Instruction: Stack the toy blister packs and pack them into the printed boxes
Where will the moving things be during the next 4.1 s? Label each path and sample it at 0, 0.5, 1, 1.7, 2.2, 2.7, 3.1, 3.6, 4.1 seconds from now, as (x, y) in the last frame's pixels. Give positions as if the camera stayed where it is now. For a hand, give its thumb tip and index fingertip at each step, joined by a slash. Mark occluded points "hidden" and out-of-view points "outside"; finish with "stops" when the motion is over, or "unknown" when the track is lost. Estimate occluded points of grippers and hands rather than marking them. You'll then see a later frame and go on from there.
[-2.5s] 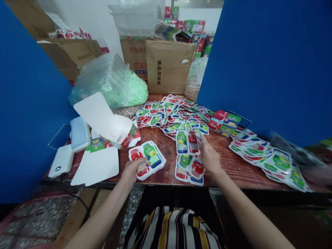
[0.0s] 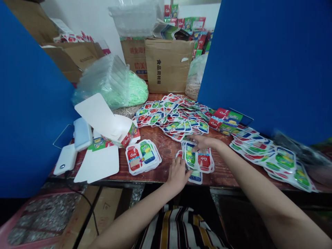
stack of toy blister packs: (191, 170) (189, 170) (191, 164) (191, 167) (196, 167) (198, 160) (191, 160) (190, 165) (187, 168)
left hand: (191, 170)/(185, 165) (180, 171)/(179, 163) (176, 161)/(174, 157) unknown
right hand: (193, 150)/(186, 140) (198, 147)/(200, 144) (193, 174)/(187, 171) (192, 166)/(200, 155) (192, 169)/(204, 155) (196, 164)/(212, 150) (194, 167)/(196, 158) (201, 165)/(196, 153) (196, 169)/(193, 155)

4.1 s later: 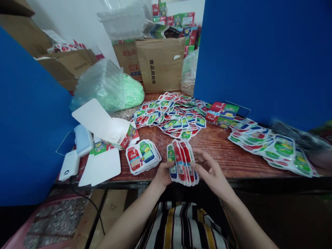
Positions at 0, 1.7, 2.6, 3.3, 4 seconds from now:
stack of toy blister packs: (182, 163) (144, 150) hidden hidden hidden
left hand: (177, 163)/(182, 160) (143, 150)/(142, 154) stops
right hand: (192, 163)/(189, 151) (152, 142)/(155, 145) (156, 155)/(160, 158) (159, 155)/(161, 157) (159, 152)/(162, 155)

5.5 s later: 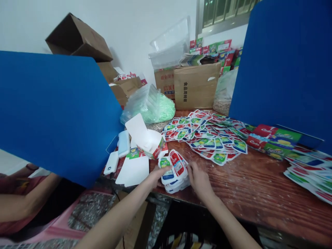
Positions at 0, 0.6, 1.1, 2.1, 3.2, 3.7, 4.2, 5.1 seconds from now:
red and green toy blister pack: (172, 167) (210, 160) (323, 163) (314, 164) (314, 164) (314, 164) (314, 164) hidden
red and green toy blister pack: hidden hidden hidden hidden (197, 142) (175, 165) (176, 166) hidden
left hand: (172, 166)/(169, 167) (172, 168)/(169, 170) (174, 170)/(169, 170) (173, 167)/(166, 168) (173, 167)/(168, 167) (160, 158)/(169, 168) (175, 167)/(171, 165) (172, 162)/(175, 165)
right hand: (189, 168)/(188, 170) (230, 158)/(229, 161) outside (193, 158)/(193, 156) (196, 140)/(196, 145) (189, 168)/(186, 171) (182, 165)/(183, 156) (190, 149)/(184, 161)

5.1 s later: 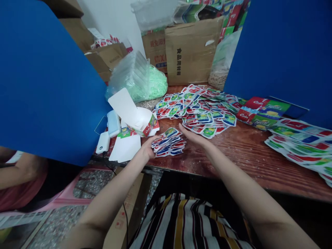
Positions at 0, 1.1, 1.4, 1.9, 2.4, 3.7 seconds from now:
stack of toy blister packs: (169, 143) (171, 142) (172, 143) (174, 144) (174, 147) (175, 151)
left hand: (162, 138)/(166, 141) (163, 137)/(169, 138) (165, 138)/(171, 139) (166, 139)/(173, 140) (167, 141)/(173, 141) (167, 144)/(172, 145)
right hand: (180, 124)/(174, 136) (185, 157)/(180, 149) (184, 155)/(182, 143) (186, 153)/(187, 143) (183, 153)/(187, 145) (186, 155)/(187, 144)

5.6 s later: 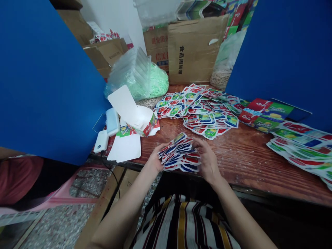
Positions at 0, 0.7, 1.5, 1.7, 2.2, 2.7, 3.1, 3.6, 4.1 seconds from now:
stack of toy blister packs: (179, 153) (177, 150) (180, 141) stops
left hand: (170, 145)/(175, 145) (170, 145)/(172, 143) (178, 153)/(167, 133) (179, 150)/(171, 134) (174, 135)/(179, 137) (173, 136)/(177, 140) (173, 136)/(178, 140) (174, 137)/(178, 140) (173, 139)/(174, 138)
right hand: (201, 154)/(193, 139) (206, 138)/(198, 134) (185, 154)/(189, 133) (183, 152)/(186, 134) (183, 126)/(180, 136) (183, 126)/(180, 138) (184, 126)/(180, 138) (185, 127)/(182, 139) (182, 133)/(178, 136)

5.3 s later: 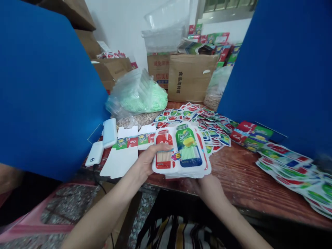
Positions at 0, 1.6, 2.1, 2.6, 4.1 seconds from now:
stack of toy blister packs: (181, 151) (176, 163) (176, 159) (176, 159) (178, 163)

